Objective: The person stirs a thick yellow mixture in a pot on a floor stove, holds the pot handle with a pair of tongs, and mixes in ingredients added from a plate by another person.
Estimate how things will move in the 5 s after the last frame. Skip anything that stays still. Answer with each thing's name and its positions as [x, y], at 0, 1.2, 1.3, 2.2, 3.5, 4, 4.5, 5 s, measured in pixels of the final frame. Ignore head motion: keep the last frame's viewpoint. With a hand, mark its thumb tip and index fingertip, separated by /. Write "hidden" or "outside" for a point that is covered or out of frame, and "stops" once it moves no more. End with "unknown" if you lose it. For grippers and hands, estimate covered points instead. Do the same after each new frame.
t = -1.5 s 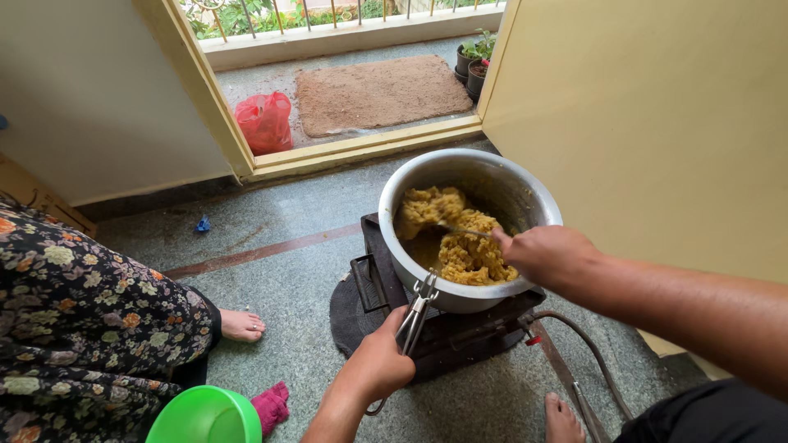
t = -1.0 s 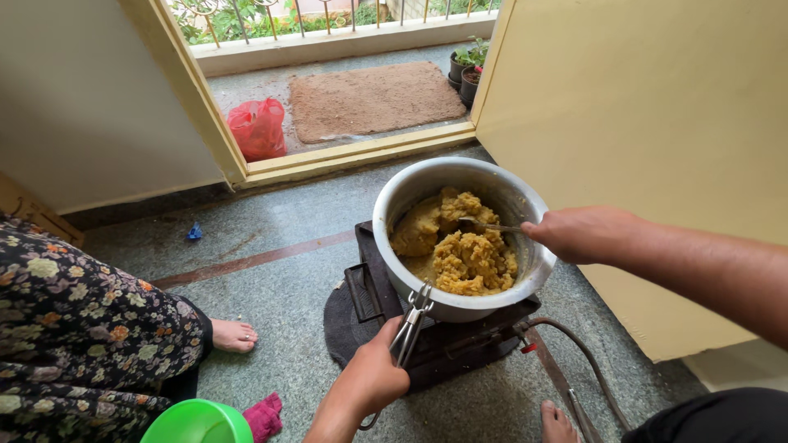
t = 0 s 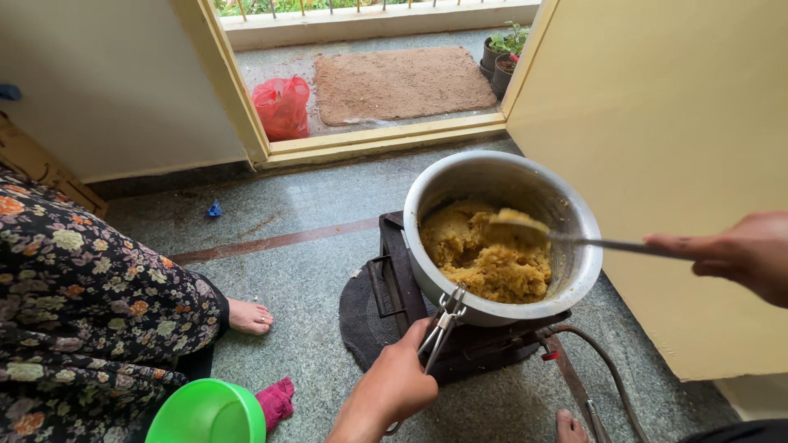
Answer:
long steel spoon: [591, 242] [573, 207] [545, 210] [554, 255] [534, 294] [545, 296] [572, 302] [568, 269]
left hand: [414, 377]/[426, 316] [415, 377]/[425, 320] [415, 373]/[428, 321] [422, 369]/[432, 340] [414, 358]/[425, 327] [420, 359]/[426, 334] [418, 365]/[425, 346] [424, 364]/[428, 341]
right hand: [694, 285]/[647, 256] [612, 208]/[625, 207] [591, 191]/[613, 194] [607, 247]/[563, 255] [565, 335]/[559, 307] [582, 344]/[563, 329] [607, 341]/[595, 334] [594, 330]/[612, 298]

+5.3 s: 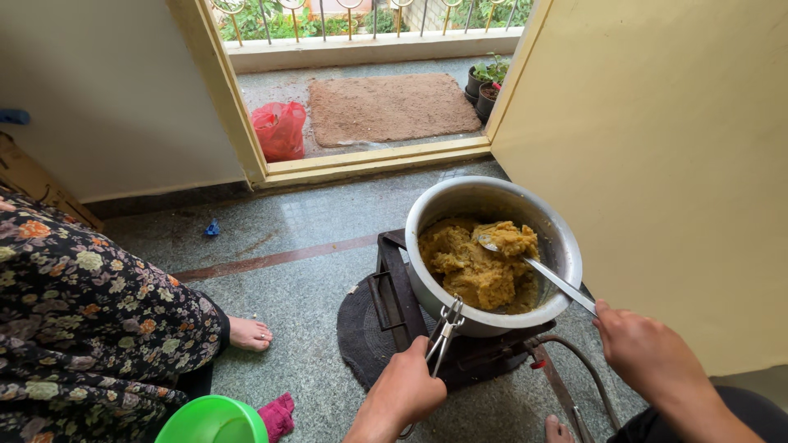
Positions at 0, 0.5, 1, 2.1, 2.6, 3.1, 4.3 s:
long steel spoon: [554, 279] [549, 274] [540, 274] [545, 273] [521, 228] [521, 301] [544, 286]
right hand: [603, 320]/[601, 305] [591, 326]/[584, 316] [594, 329]/[587, 306] [587, 336]/[592, 322] [561, 252]/[553, 251] [620, 312]/[567, 299] [606, 286]/[578, 285]

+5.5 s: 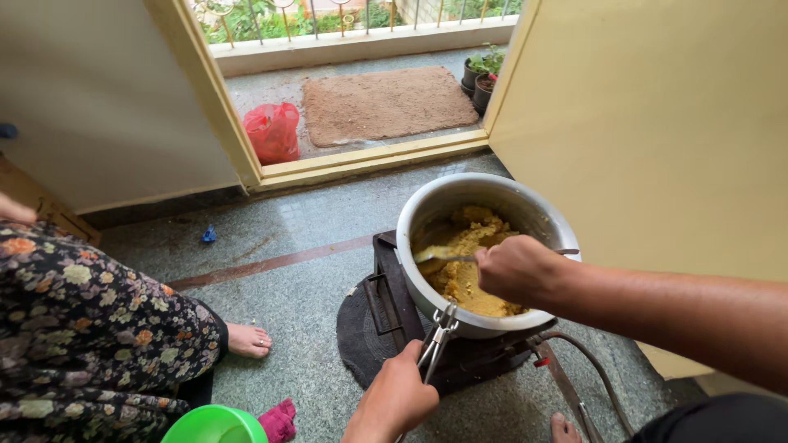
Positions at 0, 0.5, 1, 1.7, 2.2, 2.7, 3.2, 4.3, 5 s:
long steel spoon: [463, 257] [552, 243] [542, 291] [474, 300] [484, 277] [458, 237] [533, 282] [525, 315] [476, 243]
right hand: [487, 263]/[493, 251] [623, 225]/[608, 228] [588, 288]/[564, 289] [496, 359]/[486, 337] [518, 323]/[509, 305] [487, 207]/[475, 229] [663, 223]/[610, 264] [640, 337]/[627, 345] [521, 230]/[506, 251]

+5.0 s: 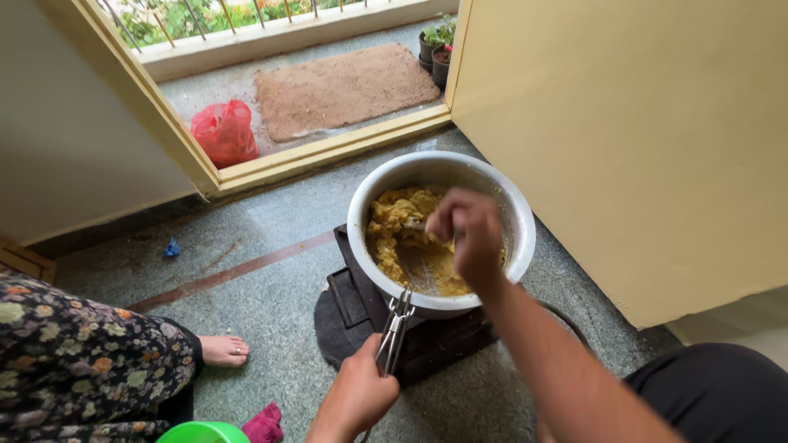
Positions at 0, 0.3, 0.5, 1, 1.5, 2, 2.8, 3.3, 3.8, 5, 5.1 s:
long steel spoon: [419, 226] [452, 201] [470, 271] [432, 279] [460, 206] [466, 288] [477, 218] [481, 290] [479, 250] [491, 275] [493, 273]
right hand: [461, 207]/[450, 231] [500, 125]/[493, 157] [535, 207]/[529, 239] [489, 340]/[480, 338] [480, 101]/[478, 138] [537, 351]/[524, 346] [490, 100]/[492, 131] [543, 360]/[532, 354] [544, 254]/[528, 265] [553, 340]/[542, 331] [548, 334]/[537, 331]

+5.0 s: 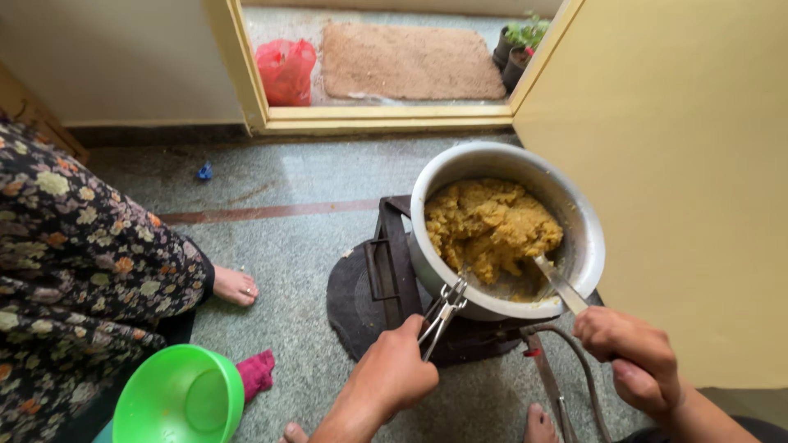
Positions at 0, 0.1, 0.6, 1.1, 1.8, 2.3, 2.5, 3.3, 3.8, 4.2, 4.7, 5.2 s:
long steel spoon: [561, 287] [560, 285] [564, 286] [587, 262] [580, 265] [555, 300] [537, 273] [608, 252] [589, 279] [546, 293] [536, 286] [574, 284]
left hand: [416, 362]/[422, 331] [414, 363]/[420, 337] [417, 362]/[422, 330] [421, 360]/[426, 338] [416, 369]/[420, 350] [416, 361]/[423, 336] [418, 361]/[428, 334] [417, 359]/[424, 342] [417, 358]/[424, 333] [417, 351]/[425, 321] stops
right hand: [619, 369]/[603, 356] [610, 361]/[591, 355] [595, 313]/[605, 324] [608, 292]/[636, 295] [620, 305]/[632, 291] [646, 343]/[592, 303] [596, 294]/[564, 270] [683, 242]/[653, 246] [647, 268]/[645, 270] [611, 304]/[572, 293] [571, 322]/[564, 297] [619, 331]/[602, 313]

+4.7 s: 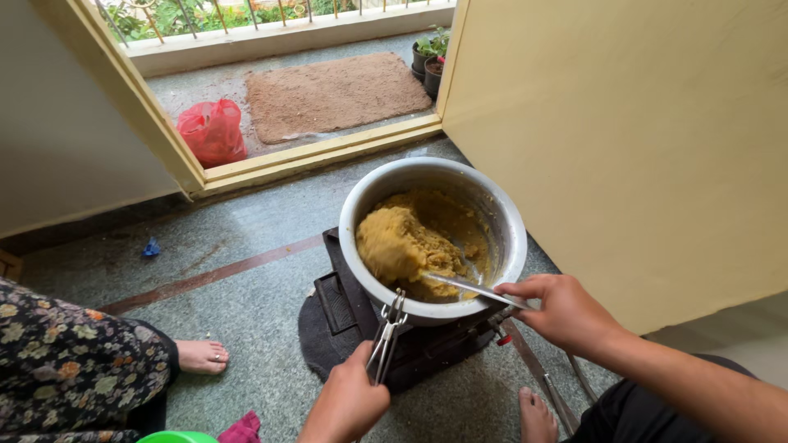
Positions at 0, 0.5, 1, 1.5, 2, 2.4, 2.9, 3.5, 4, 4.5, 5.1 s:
long steel spoon: [470, 287] [506, 275] [540, 213] [515, 230] [504, 239] [432, 238] [484, 198] [478, 176] [450, 180] [496, 228] [468, 257]
left hand: [368, 386]/[376, 349] [367, 384]/[376, 353] [365, 392]/[373, 369] [364, 392]/[371, 370] [366, 392]/[375, 370] [369, 389]/[375, 364] [361, 388]/[368, 358] [369, 380]/[373, 353] [379, 388]/[380, 348] [370, 381]/[377, 348] [359, 399]/[368, 377]
right hand: [507, 312]/[498, 290] [550, 309]/[538, 295] [633, 232]/[611, 216] [593, 238]/[574, 229] [575, 245]/[554, 236] [473, 236]/[471, 243] [535, 207]/[539, 212] [506, 169]/[541, 173] [481, 175]/[510, 168] [562, 227]/[586, 214] [501, 235]/[512, 232]

